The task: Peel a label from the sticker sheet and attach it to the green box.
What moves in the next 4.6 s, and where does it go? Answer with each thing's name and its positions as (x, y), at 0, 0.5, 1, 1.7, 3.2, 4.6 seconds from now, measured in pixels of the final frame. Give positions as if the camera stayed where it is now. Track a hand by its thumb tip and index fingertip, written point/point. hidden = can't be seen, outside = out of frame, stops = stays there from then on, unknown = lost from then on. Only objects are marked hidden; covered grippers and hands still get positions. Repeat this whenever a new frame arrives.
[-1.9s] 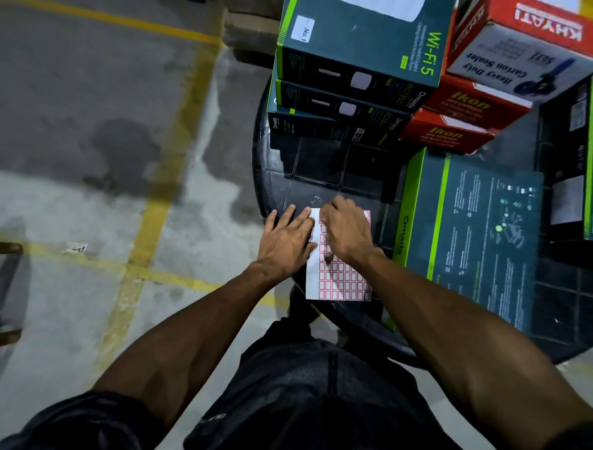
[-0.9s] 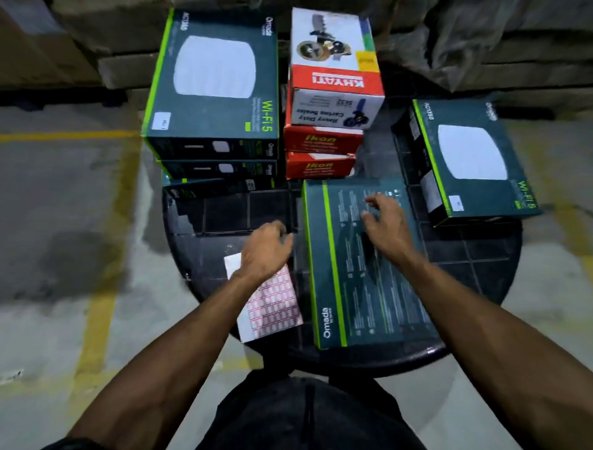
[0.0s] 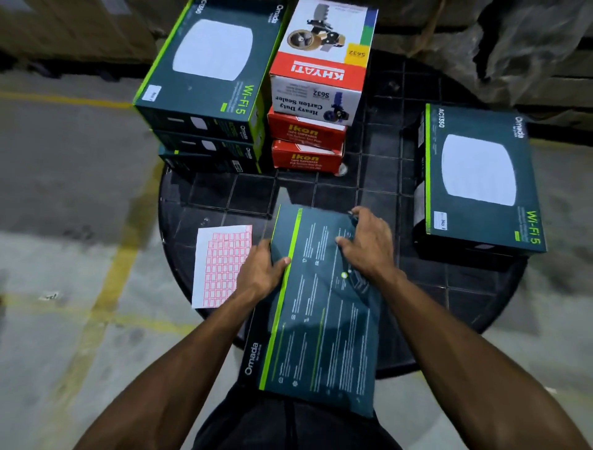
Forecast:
dark green Omada box with printed back: (317, 306) (310, 329) (309, 324) stops
small red-and-white label: (353, 214) (343, 235) (330, 232) (326, 231) (327, 231) hidden
left hand: (289, 258)/(275, 248) (287, 265)/(279, 233) (313, 241)/(312, 225) (312, 239)/(308, 230) (314, 239)/(309, 229) (309, 248)/(309, 232)
right hand: (337, 235)/(353, 210) (337, 241)/(342, 232) (330, 229)/(332, 228) (325, 225)/(326, 228) (325, 228)/(330, 220) (338, 251)/(332, 234)

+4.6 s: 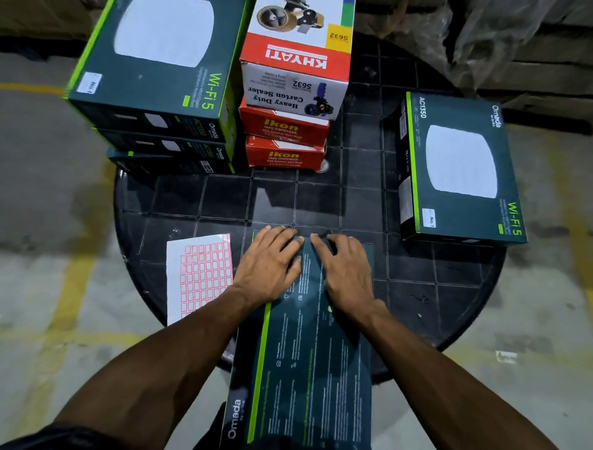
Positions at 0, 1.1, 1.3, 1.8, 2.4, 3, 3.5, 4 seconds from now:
right hand: (329, 259)/(320, 239) (322, 247)/(310, 231) (321, 247)/(309, 235) (321, 246)/(315, 244) (329, 270)/(319, 236) (305, 236)/(311, 250) (305, 240)/(307, 243) (315, 249)/(311, 233)

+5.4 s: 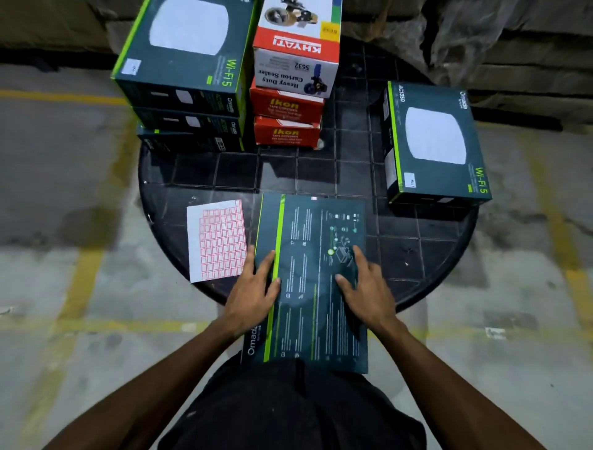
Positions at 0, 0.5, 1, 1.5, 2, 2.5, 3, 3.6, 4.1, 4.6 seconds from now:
dark green Omada box with printed back: (309, 278) (317, 237) (313, 211) (314, 205) (315, 203) (315, 203) (315, 203) (315, 203) (315, 203) (314, 208)
small red-and-white label: (314, 199) (320, 161) (315, 141) stops
small red-and-white label: hidden hidden hidden hidden hidden hidden (202, 211) (207, 200) (293, 233) (353, 249)
left hand: (279, 276)/(273, 248) (285, 236)/(276, 207) (294, 274)/(276, 236) (287, 270)/(273, 237) (199, 253)/(191, 243) (192, 235)/(192, 209) (197, 234)/(193, 211) (197, 233)/(191, 211) (193, 233)/(189, 217) (267, 272)/(267, 243)
right hand: (338, 274)/(357, 245) (344, 246)/(359, 219) (325, 271)/(337, 231) (324, 261)/(328, 232) (250, 234)/(251, 223) (203, 209)/(207, 204) (205, 212)/(206, 209) (205, 203)/(203, 204) (287, 235)/(292, 231) (345, 278)/(354, 248)

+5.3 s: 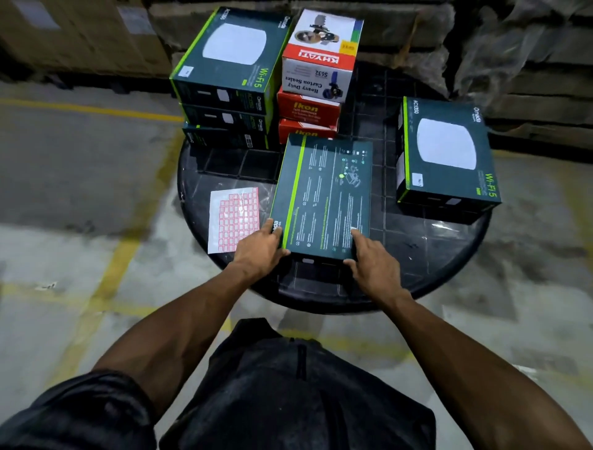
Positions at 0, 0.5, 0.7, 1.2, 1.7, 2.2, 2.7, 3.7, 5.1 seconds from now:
small red-and-white label: (354, 229) (339, 226) (332, 224) (330, 223) (331, 241) (315, 257) stops
left hand: (288, 248)/(277, 230) (290, 247)/(279, 227) (301, 253)/(292, 227) (301, 247)/(292, 231) (289, 271)/(297, 247) (291, 264)/(299, 252) (286, 265)/(298, 247) stops
right hand: (345, 258)/(356, 226) (332, 252)/(341, 221) (327, 251)/(334, 219) (327, 252)/(331, 220) (327, 251)/(330, 240) (317, 253)/(317, 253) (315, 250)/(316, 248) (316, 250)/(316, 247) (311, 250)/(316, 240)

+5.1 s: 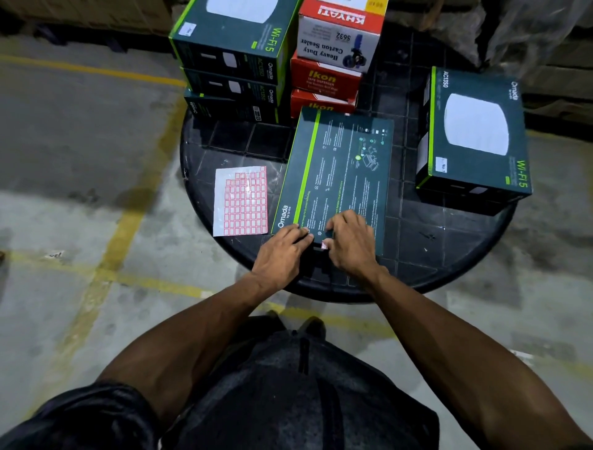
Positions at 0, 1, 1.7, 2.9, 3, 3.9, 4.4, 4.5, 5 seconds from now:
left hand: (298, 254)/(310, 232) (293, 261)/(306, 239) (301, 248)/(309, 238) (296, 249)/(308, 238) (296, 249)/(308, 238) (327, 245)/(309, 224) (320, 248)/(308, 225) (326, 248)/(308, 225) (326, 247)/(309, 226)
right hand: (322, 239)/(327, 228) (320, 236)/(325, 223) (341, 258)/(338, 240) (328, 241)/(337, 243) (328, 241)/(336, 243) (363, 262)/(356, 243) (365, 281)/(357, 251) (366, 276)/(358, 250) (360, 250)/(349, 228)

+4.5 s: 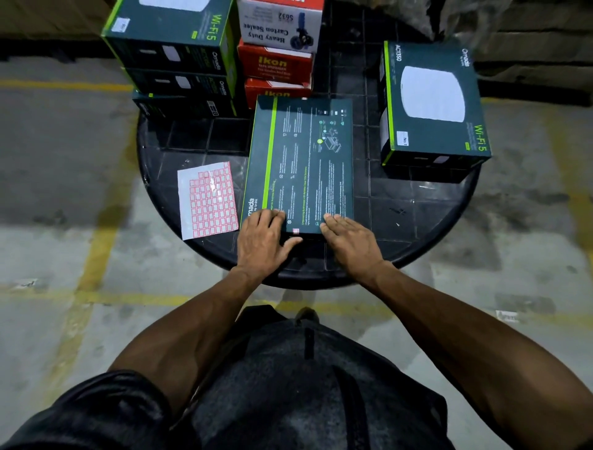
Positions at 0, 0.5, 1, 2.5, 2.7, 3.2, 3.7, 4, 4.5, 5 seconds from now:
left hand: (298, 236)/(277, 215) (298, 235)/(278, 216) (298, 232)/(277, 217) (295, 218)/(270, 195) (302, 222)/(271, 198) (304, 236)/(270, 191) (297, 236)/(270, 191) (302, 231)/(269, 191) (284, 234)/(268, 190) (268, 234)/(249, 212)
right hand: (341, 259)/(330, 234) (331, 233)/(318, 213) (331, 238)/(321, 218) (336, 242)/(323, 223) (337, 248)/(325, 227) (331, 236)/(318, 213) (333, 237)/(321, 219) (336, 252)/(325, 230) (336, 240)/(321, 220) (327, 241)/(340, 208)

